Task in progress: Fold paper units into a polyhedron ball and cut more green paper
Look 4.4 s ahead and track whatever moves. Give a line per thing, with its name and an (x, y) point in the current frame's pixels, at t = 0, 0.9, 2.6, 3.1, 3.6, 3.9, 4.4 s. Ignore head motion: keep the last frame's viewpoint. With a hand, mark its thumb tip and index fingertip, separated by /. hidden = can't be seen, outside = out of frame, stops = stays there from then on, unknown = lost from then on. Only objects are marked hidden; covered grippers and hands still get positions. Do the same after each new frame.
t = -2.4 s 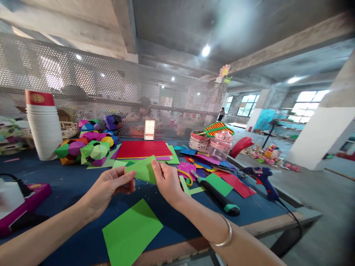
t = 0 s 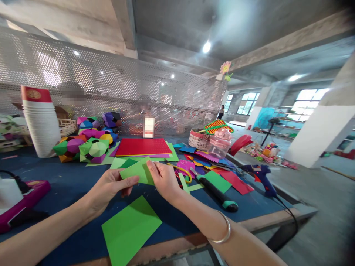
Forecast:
folded green paper triangle: (139, 171) (139, 174) hidden hidden (135, 170) (138, 178) (141, 187)
left hand: (143, 177)/(133, 189) (142, 176)/(138, 177) unknown

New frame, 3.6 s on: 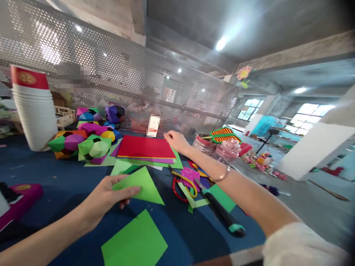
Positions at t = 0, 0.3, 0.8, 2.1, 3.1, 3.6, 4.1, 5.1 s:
folded green paper triangle: (141, 185) (146, 198) (149, 209) (153, 213) (159, 244) (154, 244) (157, 234) (153, 226)
left hand: (143, 187)/(137, 189) (148, 203)/(138, 205) (153, 220)/(143, 220) (153, 224)/(146, 220) (157, 262)/(164, 233) (141, 229)/(154, 245) (149, 252)/(147, 262) (158, 236)/(138, 237)
right hand: (164, 135)/(165, 141) (161, 192)/(162, 198) (152, 230)/(154, 232) (155, 237)/(160, 240) (180, 247)/(170, 245) (171, 261)/(162, 258) (167, 255)/(170, 262) (165, 237)/(174, 240)

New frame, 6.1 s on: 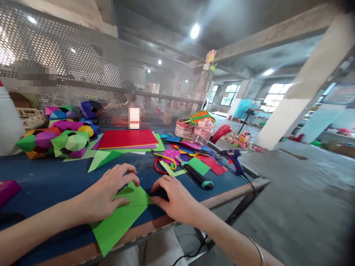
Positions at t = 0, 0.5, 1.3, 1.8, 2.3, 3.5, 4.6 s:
folded green paper triangle: (136, 195) (136, 199) (135, 205) (137, 205) (135, 205) (134, 206) (150, 196)
black and teal utility knife: (197, 176) (191, 171) (184, 225) (176, 241) (171, 242) (169, 247) (189, 223)
left hand: (127, 196)/(136, 191) (133, 200)/(147, 199) (140, 205)/(135, 211) (140, 210)/(132, 215) (145, 206)/(136, 212) (142, 205)/(133, 208) (157, 199)/(152, 199)
right hand: (154, 197)/(154, 192) (186, 168)/(183, 170) (187, 224)/(178, 205) (181, 246)/(167, 223) (174, 252)/(159, 219) (169, 261)/(155, 223) (189, 227)/(175, 206)

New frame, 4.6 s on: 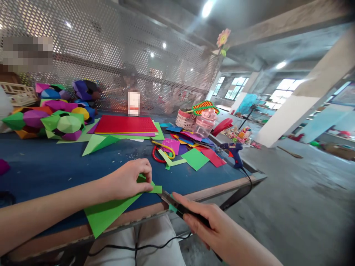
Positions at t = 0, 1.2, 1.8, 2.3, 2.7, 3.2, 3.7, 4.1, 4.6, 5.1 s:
folded green paper triangle: (145, 183) (143, 184) (138, 192) (132, 196) stops
black and teal utility knife: (184, 211) (180, 220) (182, 211) (178, 209) (177, 211) (172, 216) (166, 222) (162, 224) (157, 224) (155, 229)
left hand: (152, 186)/(148, 186) (141, 183)/(143, 183) (147, 190)/(142, 185) (129, 198)/(157, 193) (130, 197)/(157, 190) (130, 197)/(155, 190) (132, 196)/(155, 191) (133, 196)/(155, 190) (133, 197)/(155, 190) (135, 194)/(155, 190)
right hand: (184, 216)/(171, 195) (179, 221)/(167, 199) (182, 214)/(168, 194) (178, 213)/(165, 195) (177, 214)/(166, 195) (174, 219)/(163, 198) (168, 226)/(156, 202) (164, 230)/(152, 201) (162, 233)/(147, 204) (162, 238)/(143, 205)

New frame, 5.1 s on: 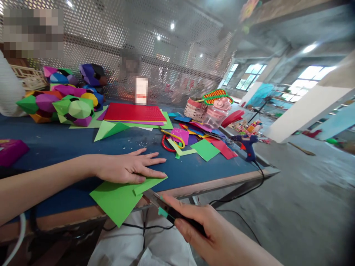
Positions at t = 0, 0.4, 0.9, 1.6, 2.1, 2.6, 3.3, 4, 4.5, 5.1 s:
folded green paper triangle: (144, 182) (144, 181) (143, 182) (140, 164) (133, 159) (114, 114) (111, 127) stops
green paper sheet: (118, 199) (118, 199) (118, 199) (118, 199) (118, 199) (118, 199) (118, 199) (126, 136) (125, 133) (139, 122)
black and teal utility knife: (172, 214) (169, 213) (161, 222) (177, 149) (183, 155) stops
narrow green paper strip: hidden hidden (149, 184) (149, 184) (140, 161) (197, 129) (211, 140) (208, 147) stops
left hand: (148, 180)/(167, 177) (147, 179)/(167, 177) (148, 180)/(167, 177) (135, 171)/(146, 152) (131, 159)/(137, 158) (102, 109)/(105, 109) (135, 177)/(147, 161) (127, 126)/(123, 125) (135, 128)/(128, 130) (134, 118)/(129, 131)
right hand: (177, 222)/(157, 191) (172, 219)/(155, 190) (167, 227)/(146, 195) (179, 152)/(174, 142) (153, 163)/(150, 160) (200, 137)/(200, 133) (215, 145)/(214, 138) (158, 155)/(150, 147) (145, 146)/(133, 140) (162, 136)/(146, 130)

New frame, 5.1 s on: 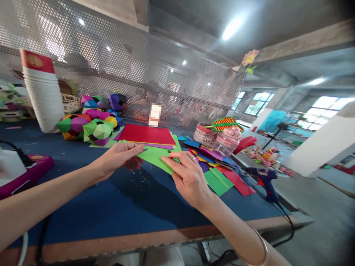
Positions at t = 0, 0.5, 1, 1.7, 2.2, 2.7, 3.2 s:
green paper sheet: (157, 157) (146, 167) (152, 168) (158, 175) (157, 189) (155, 196) (158, 189)
left hand: (149, 147)/(142, 157) (149, 158)/(143, 154) (154, 167)/(156, 164) (157, 188)/(159, 166) (150, 196)/(150, 205) (146, 221)/(141, 229) (147, 198)/(144, 207)
right hand: (173, 166)/(159, 159) (159, 176)/(151, 173) (156, 169)/(163, 174) (168, 176)/(171, 184) (171, 200)/(164, 198) (165, 212)/(162, 215) (167, 202)/(168, 209)

